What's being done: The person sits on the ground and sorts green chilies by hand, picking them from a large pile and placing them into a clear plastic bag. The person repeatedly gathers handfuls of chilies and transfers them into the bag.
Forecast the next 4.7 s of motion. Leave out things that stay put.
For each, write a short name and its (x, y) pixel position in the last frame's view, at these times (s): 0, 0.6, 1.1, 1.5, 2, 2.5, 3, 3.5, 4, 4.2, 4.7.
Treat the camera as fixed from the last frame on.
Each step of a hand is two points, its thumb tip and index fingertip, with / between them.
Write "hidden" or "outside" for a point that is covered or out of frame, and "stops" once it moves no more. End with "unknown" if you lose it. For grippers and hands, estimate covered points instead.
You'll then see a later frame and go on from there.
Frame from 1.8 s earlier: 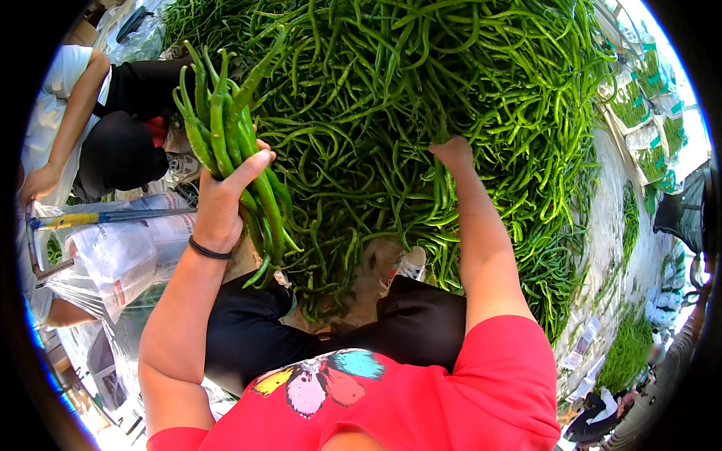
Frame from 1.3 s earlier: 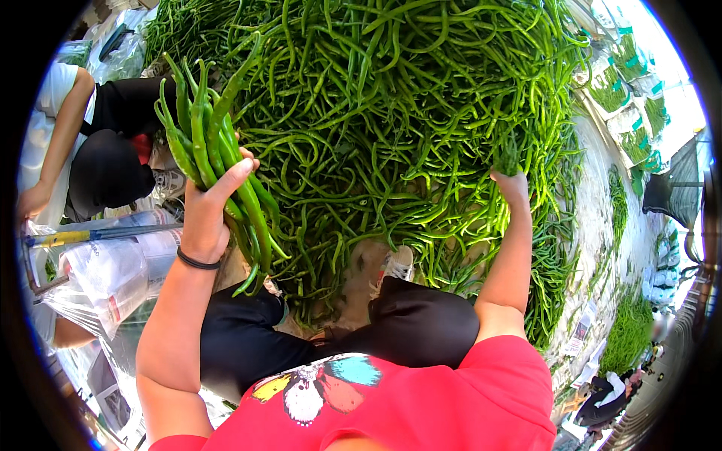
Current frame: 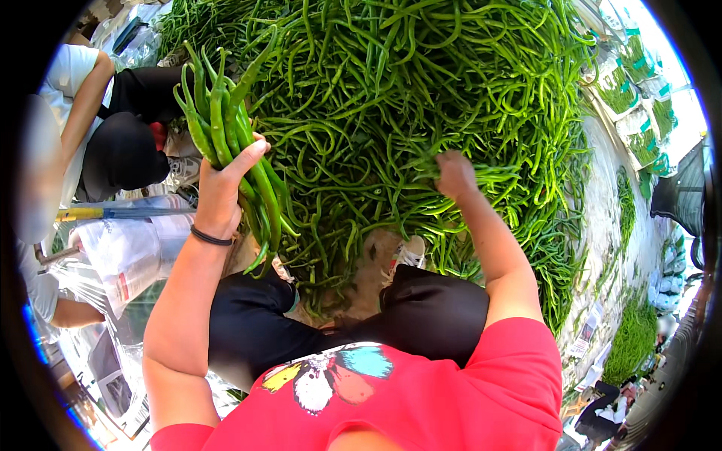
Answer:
bunch of green chilies: (235, 152) (240, 152) (242, 148) (241, 136) (236, 129) (205, 175) (211, 167) (231, 151) (59, 332) hidden (100, 272)
bunch of green chilies: (449, 171) (427, 170) (504, 127) (435, 46) (383, 49) (420, 108) (455, 135) (389, 129) (362, 148) (376, 150) (441, 158)
left hand: (260, 144)/(252, 124) (262, 145)/(260, 137) (265, 144)/(263, 139) (267, 139)/(261, 132) (261, 146)/(264, 114) (206, 162)/(228, 128) (231, 177)/(235, 145) (268, 177)/(277, 129) unknown
right hand: (442, 174)/(439, 161) (426, 173)/(426, 153) (496, 116)/(499, 103) (423, 19)/(418, 18) (362, 28)/(364, 22) (416, 29)/(396, 13) (532, 49)/(492, 15) (371, 37)/(346, 28) (324, 88)/(311, 78) (345, 97)/(334, 88) (419, 105)/(412, 99)

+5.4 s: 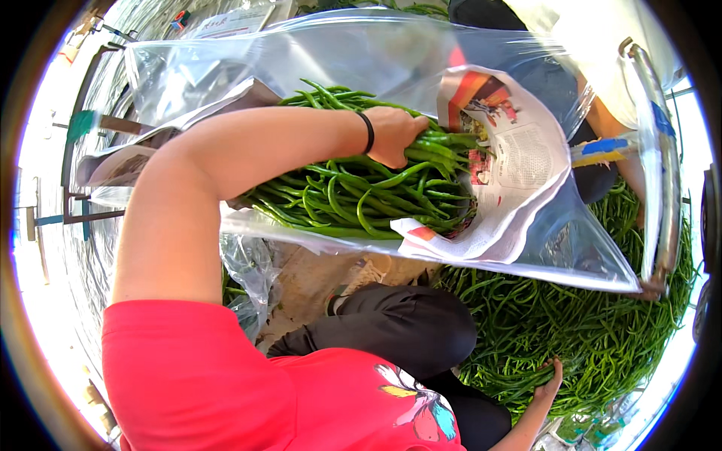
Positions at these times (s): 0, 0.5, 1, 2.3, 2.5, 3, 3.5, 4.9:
bunch of green chilies: (400, 138) (395, 152) (392, 149) (357, 123) hidden hidden hidden hidden
bunch of green chilies: (530, 378) (528, 378) hidden (557, 353) (579, 362) outside hidden hidden
folded newspaper sheet: (158, 141) (158, 141) (158, 141) (158, 141) (158, 141) (158, 141) (158, 141) (151, 212)
left hand: (400, 158)/(412, 131) (421, 200)/(441, 152) (428, 160)/(419, 151) (430, 184)/(434, 148) (450, 141)/(447, 106) (537, 448)/(605, 394) (158, 242)/(114, 161) (118, 237)/(103, 242)
right hand: (558, 360)/(557, 356) (559, 357)/(556, 354) (556, 364)/(553, 360) (582, 339)/(588, 320) (607, 355)/(613, 323) unknown

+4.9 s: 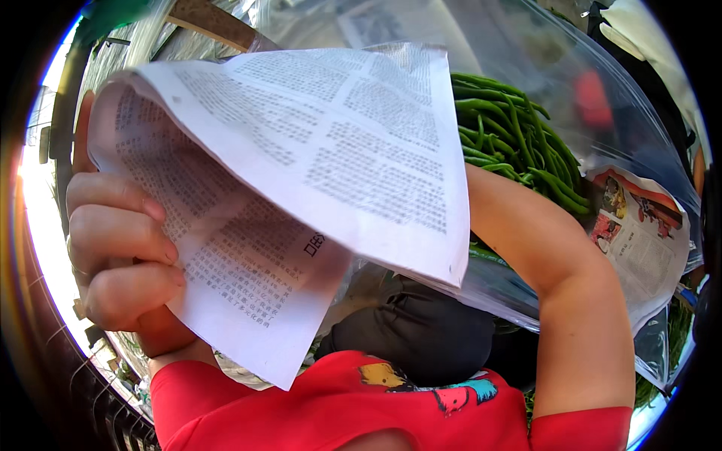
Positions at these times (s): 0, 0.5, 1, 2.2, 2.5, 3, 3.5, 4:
folded newspaper sheet: (276, 186) (371, 116) (371, 116) hidden hidden hidden hidden hidden
single long green chili: hidden hidden hidden (512, 374) (513, 367) (509, 381) (532, 398) (563, 360)
left hand: (220, 264)/(175, 277) (159, 195)/(169, 161) unknown
right hand: (378, 79)/(345, 85) (346, 65)/(306, 82) (519, 409)/(531, 399) (507, 397)/(502, 398) (518, 391)/(521, 393) (507, 407)/(512, 405) (536, 432)/(541, 428) (509, 356)/(513, 350)

